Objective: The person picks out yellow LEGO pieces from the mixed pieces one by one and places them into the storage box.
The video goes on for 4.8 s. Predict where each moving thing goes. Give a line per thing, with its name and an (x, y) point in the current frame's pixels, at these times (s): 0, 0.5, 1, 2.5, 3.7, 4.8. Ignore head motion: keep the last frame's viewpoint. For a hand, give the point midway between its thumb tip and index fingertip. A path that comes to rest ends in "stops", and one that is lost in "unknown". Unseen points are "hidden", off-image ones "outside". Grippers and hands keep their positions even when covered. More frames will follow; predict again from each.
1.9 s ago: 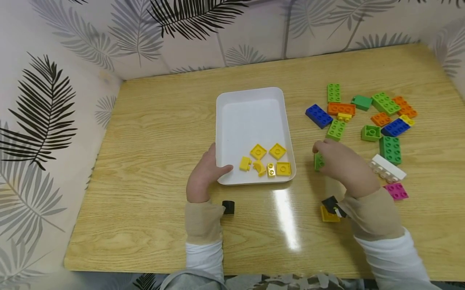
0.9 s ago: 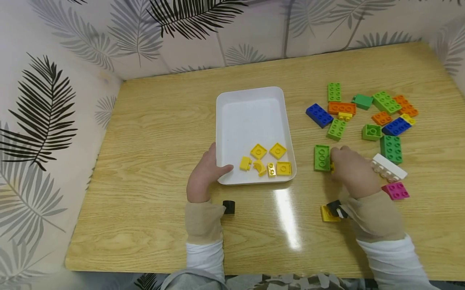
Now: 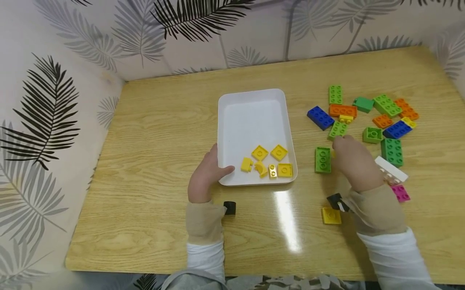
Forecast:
small yellow LEGO brick: (324, 154) (318, 146) (301, 141) hidden (271, 140) (271, 140)
right hand: (327, 156) (312, 149) (297, 143) (262, 137) (272, 130) (307, 117)

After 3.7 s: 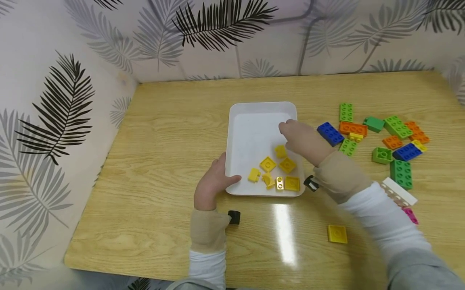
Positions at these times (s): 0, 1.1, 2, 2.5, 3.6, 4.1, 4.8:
narrow yellow LEGO brick: (355, 136) (355, 136) (355, 136) (354, 136) (357, 127) (336, 120) (288, 128)
right hand: (283, 141) (318, 131) (349, 136) (348, 137) (350, 129) (329, 124) (287, 132)

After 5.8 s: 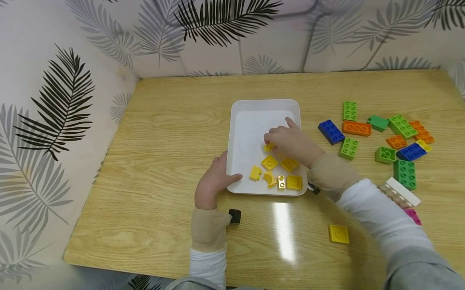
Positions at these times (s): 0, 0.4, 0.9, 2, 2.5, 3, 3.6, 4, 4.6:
right hand: (268, 149) (269, 148) (286, 141) (326, 132) (342, 131) (366, 134) (398, 141) (413, 147) (407, 150)

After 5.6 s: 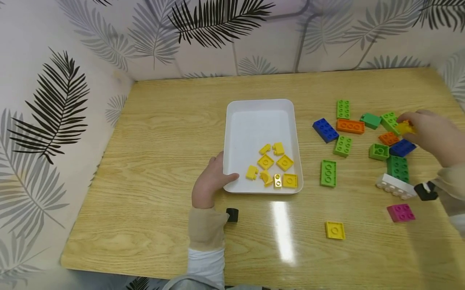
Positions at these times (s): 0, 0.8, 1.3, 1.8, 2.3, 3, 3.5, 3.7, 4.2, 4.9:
yellow two-stud LEGO brick: (405, 127) (361, 123) (329, 119) (298, 117) (268, 122) (247, 142) (250, 145) stops
right hand: (390, 131) (348, 128) (319, 125) (291, 122) (264, 129) (246, 146) (250, 145) (255, 144) (266, 145) (287, 148)

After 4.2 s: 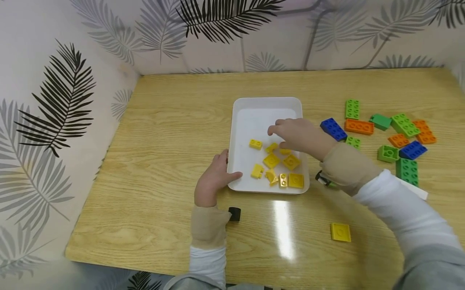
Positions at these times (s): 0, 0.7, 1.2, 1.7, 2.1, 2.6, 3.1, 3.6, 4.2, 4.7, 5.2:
flat square yellow LEGO piece: (341, 232) (341, 232) (341, 232) (341, 232) (341, 232) (341, 232) (341, 232) (341, 232) (341, 226) (339, 203) (325, 180)
right hand: (272, 144) (295, 147) (307, 150) (319, 161) (325, 171) (330, 187) (337, 205) (332, 224) (328, 222) (328, 201) (314, 179)

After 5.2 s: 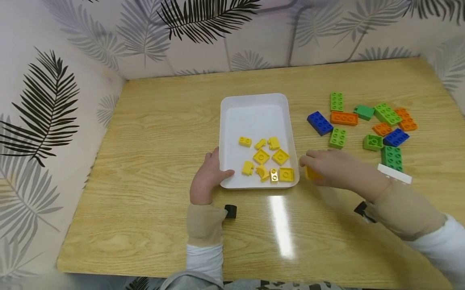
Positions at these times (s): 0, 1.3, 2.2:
flat square yellow LEGO piece: (312, 172) (246, 153) (238, 156)
right hand: (302, 173) (242, 156) (235, 151)

